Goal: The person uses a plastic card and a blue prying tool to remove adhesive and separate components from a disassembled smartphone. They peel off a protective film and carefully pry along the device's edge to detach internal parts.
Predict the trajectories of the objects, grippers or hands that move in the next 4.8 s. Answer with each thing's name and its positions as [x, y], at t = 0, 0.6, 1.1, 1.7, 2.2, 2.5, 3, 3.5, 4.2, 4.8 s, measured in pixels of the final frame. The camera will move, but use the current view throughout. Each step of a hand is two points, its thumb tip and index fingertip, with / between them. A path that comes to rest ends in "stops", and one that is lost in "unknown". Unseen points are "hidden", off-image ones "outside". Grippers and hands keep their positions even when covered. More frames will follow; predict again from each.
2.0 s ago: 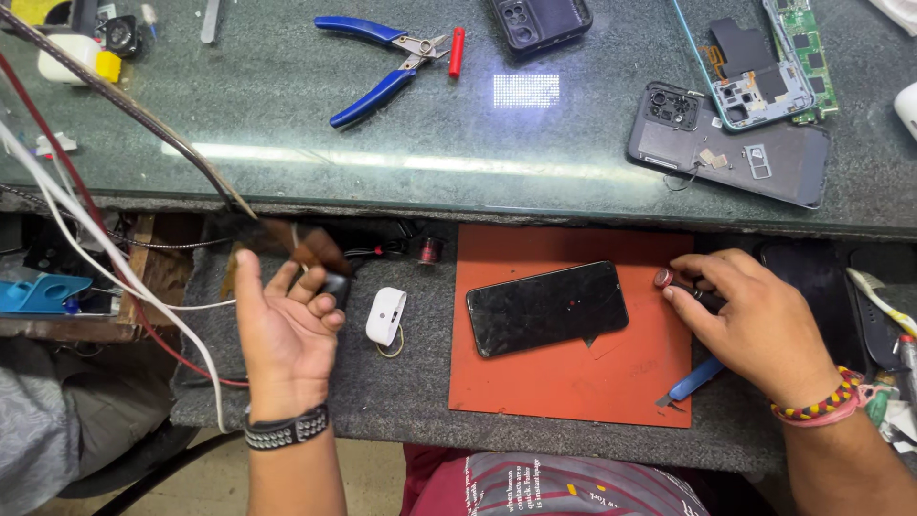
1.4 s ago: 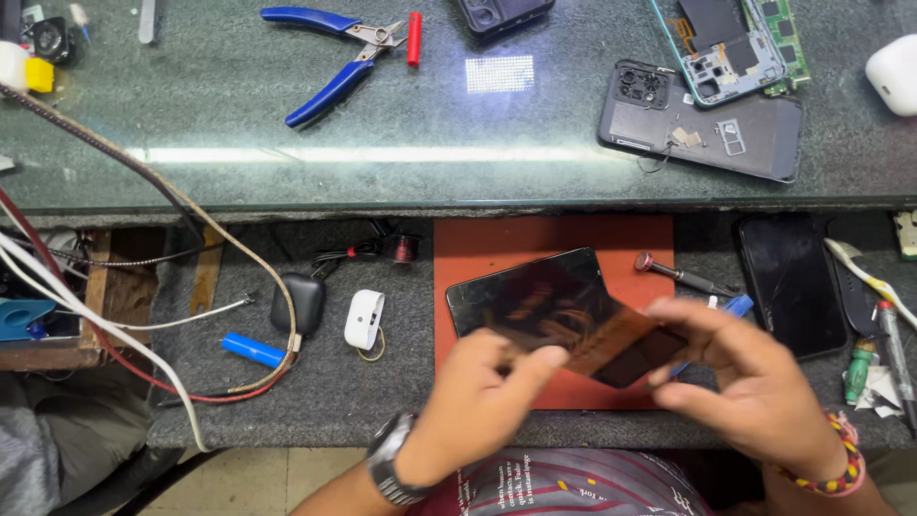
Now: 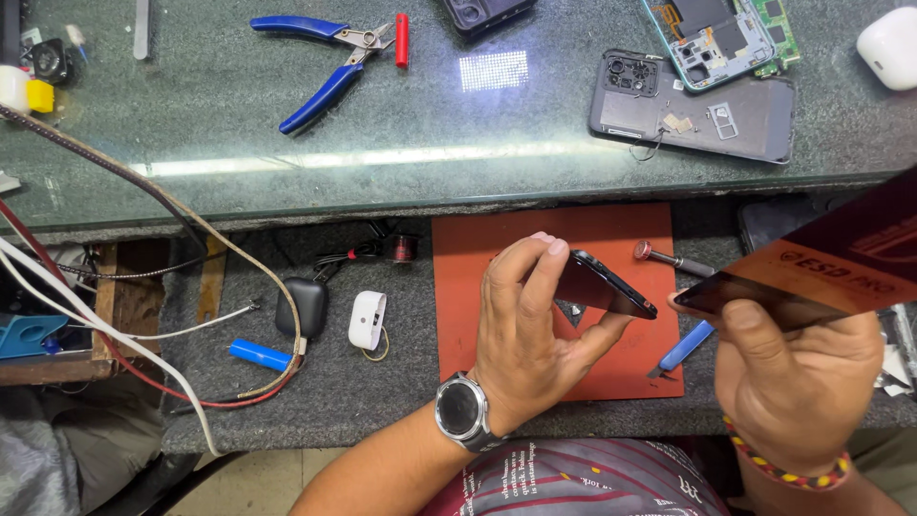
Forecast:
black disassembled smartphone: [595, 284] [615, 295] [618, 301] [553, 275] [561, 274] stops
black and orange plastic card: [831, 258] [822, 320] [825, 313] [837, 253] [821, 208] [766, 283] [632, 373] [632, 377] [726, 391] [796, 277]
left hand: [623, 309]/[562, 244] [660, 333]/[602, 282] [655, 331]/[610, 290] [578, 295]/[589, 273] [581, 303]/[593, 269] [583, 305]/[593, 268] [586, 305]/[592, 269] [591, 296]/[591, 274] [597, 290]/[591, 271] [580, 294]/[604, 243]
right hand: [743, 308]/[759, 283] [761, 324]/[777, 317] [764, 328]/[755, 318] [735, 292]/[754, 280] [729, 282]/[748, 259] [695, 294]/[710, 277] [673, 315]/[671, 302] [669, 317]/[673, 298] [684, 316]/[712, 296] [675, 276]/[665, 259]

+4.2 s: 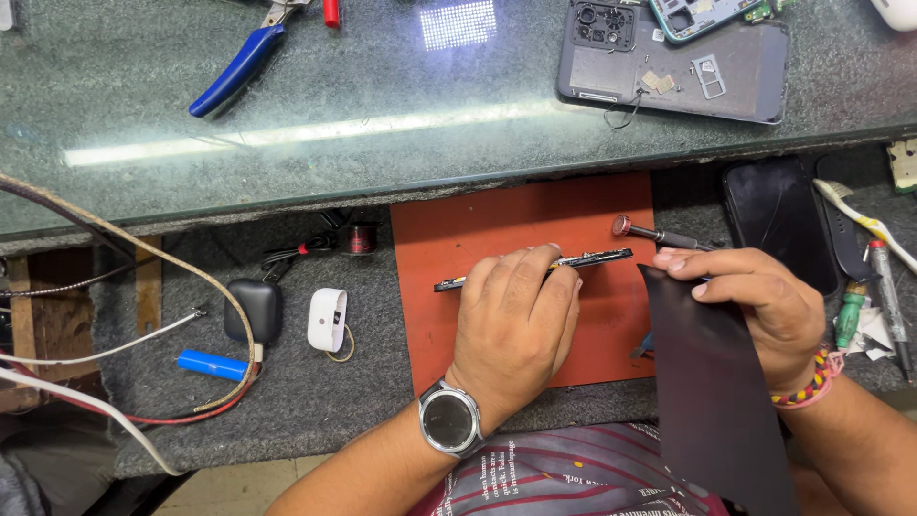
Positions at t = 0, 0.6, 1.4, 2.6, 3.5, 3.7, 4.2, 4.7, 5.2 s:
black disassembled smartphone: [536, 269] [533, 262] [528, 292] [499, 296] [492, 285] [490, 288] [522, 281] [500, 275] [542, 290]
black and orange plastic card: [716, 394] [793, 260] [816, 433] [652, 473] [739, 341] [733, 356] [734, 378] [704, 393] [543, 485]
left hand: [576, 286]/[569, 267] [557, 287]/[583, 231] [574, 293]/[532, 288] [573, 308]/[438, 258] [563, 287]/[477, 299] [562, 291]/[470, 301] [590, 296]/[498, 286] [574, 283]/[466, 274] [553, 291]/[519, 298]
right hand: [670, 307]/[702, 286] [660, 259]/[648, 239] [691, 341]/[727, 330] [623, 372]/[659, 347] [625, 326]/[644, 295] [622, 327]/[646, 301] [643, 324]/[672, 297] [620, 318]/[655, 303] [611, 376]/[593, 362]

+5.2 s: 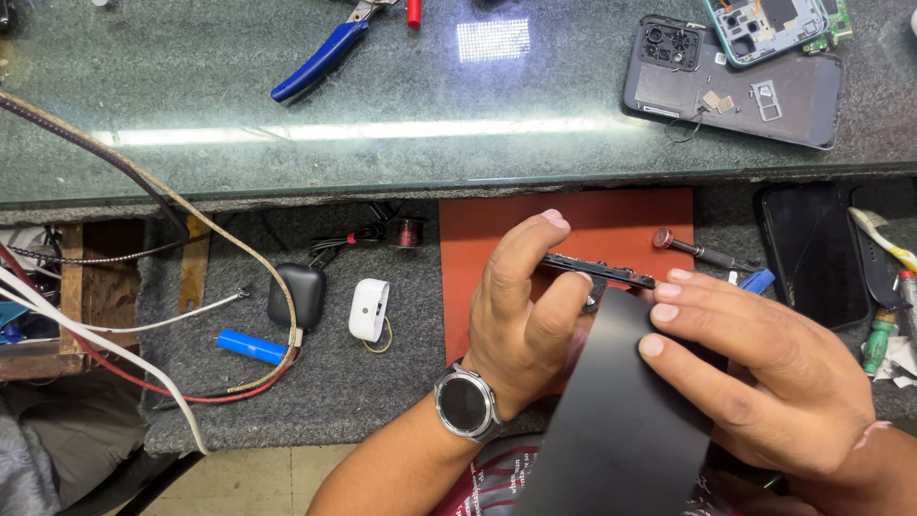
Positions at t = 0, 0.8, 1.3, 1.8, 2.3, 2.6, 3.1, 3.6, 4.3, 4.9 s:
black disassembled smartphone: [595, 271] [556, 249] [527, 244] [530, 246] [531, 251] [537, 254] [529, 251] [538, 251] [543, 257] [546, 260]
black and orange plastic card: [623, 423] [805, 283] [775, 352] [779, 385] [773, 358] [777, 301] [766, 129] [565, 216] stops
left hand: [600, 276]/[579, 273] [611, 259]/[533, 243] [592, 260]/[503, 240] [597, 265]/[508, 242] [599, 269]/[512, 247] [600, 275]/[517, 253] [583, 262]/[511, 253] [527, 261]/[501, 257] [533, 272]/[508, 264] [538, 281]/[510, 271]
right hand: [658, 355]/[647, 336] [683, 293]/[709, 263] [624, 287]/[658, 271] [621, 292]/[654, 273] [622, 287]/[651, 271] [632, 289]/[661, 266] [646, 267]/[642, 243] [669, 276]/[712, 264] [583, 295]/[633, 300] [583, 301]/[634, 314]

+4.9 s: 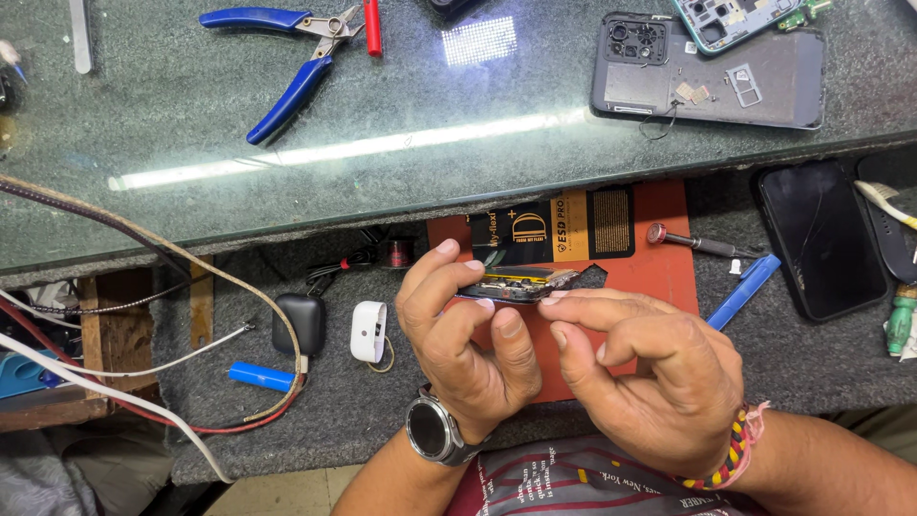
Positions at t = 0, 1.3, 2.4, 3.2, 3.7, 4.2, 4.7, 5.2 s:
black disassembled smartphone: [519, 287] [509, 286] [492, 268] [495, 252] [498, 251] [490, 248] [486, 240] [484, 238]
black and orange plastic card: [545, 229] [545, 229] [545, 229] [559, 228] [803, 203] [655, 372] [637, 346] [625, 354]
left hand: [513, 308]/[483, 300] [523, 310]/[496, 305] [473, 276]/[433, 279] [449, 257]/[418, 263] [443, 255]/[414, 264] [446, 254]/[412, 261] [433, 253]/[412, 254] [439, 260]/[417, 254]
right hand: [561, 324]/[610, 338] [551, 324]/[601, 348] [582, 306]/[614, 303] [617, 263]/[617, 228] [743, 244]/[755, 230] [598, 310]/[601, 281] [575, 289]/[581, 261] [571, 302]/[574, 269]

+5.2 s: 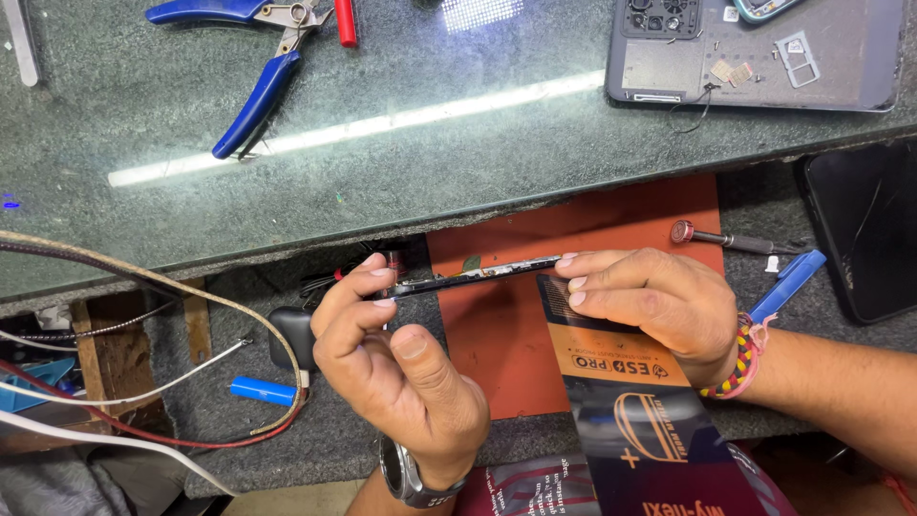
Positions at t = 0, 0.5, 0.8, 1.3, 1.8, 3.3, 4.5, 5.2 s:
black disassembled smartphone: [473, 275] [467, 276] [468, 281] [463, 288] [459, 296] [521, 309] [620, 342] [624, 295]
black and orange plastic card: [645, 416] [630, 410] [618, 415] [608, 425] [599, 434] [728, 461] outside [791, 471]
left hand: [408, 328]/[389, 307] [414, 333]/[389, 309] [417, 343]/[396, 315] [424, 364]/[401, 316] [435, 385]/[408, 320] [524, 357]/[478, 344] [633, 340]/[640, 286] [601, 345]/[617, 308]
right hand: [584, 334]/[586, 303] [573, 335]/[576, 300] [578, 333]/[573, 300] [559, 355]/[562, 313] [562, 348]/[549, 320] [612, 365]/[642, 336] [764, 336]/[769, 324] [749, 380]/[749, 330]

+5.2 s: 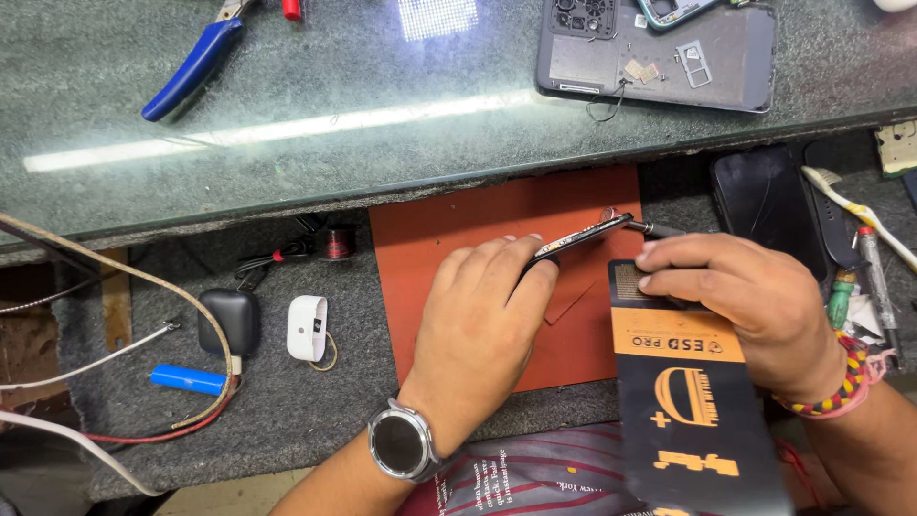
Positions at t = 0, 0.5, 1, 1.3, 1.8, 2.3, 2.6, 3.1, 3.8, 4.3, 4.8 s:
black disassembled smartphone: [552, 249] [555, 245] [562, 248] [566, 247] [527, 264] [462, 291] [477, 268] [481, 267] [497, 269] [498, 273] [506, 279]
black and orange plastic card: [688, 390] [610, 341] [619, 345] [645, 346] [764, 185] [723, 166] [728, 267] [721, 352] [636, 408] [639, 410] [644, 416]
left hand: [534, 298]/[546, 260] [561, 295]/[551, 255] [555, 287]/[555, 260] [549, 282]/[545, 246] [488, 297]/[441, 221] [492, 290]/[427, 211] [506, 280]/[458, 238] [510, 284]/[446, 257] [516, 288]/[466, 265] [515, 290]/[465, 268] [520, 297]/[473, 272]
right hand: [655, 327]/[652, 281] [648, 301]/[642, 261] [645, 304]/[653, 261] [677, 290]/[681, 254] [731, 250]/[726, 241] [701, 283]/[671, 270] [706, 285]/[711, 259] [690, 304]/[650, 268] [603, 329]/[596, 277] [610, 339]/[597, 280] [620, 344]/[594, 287]

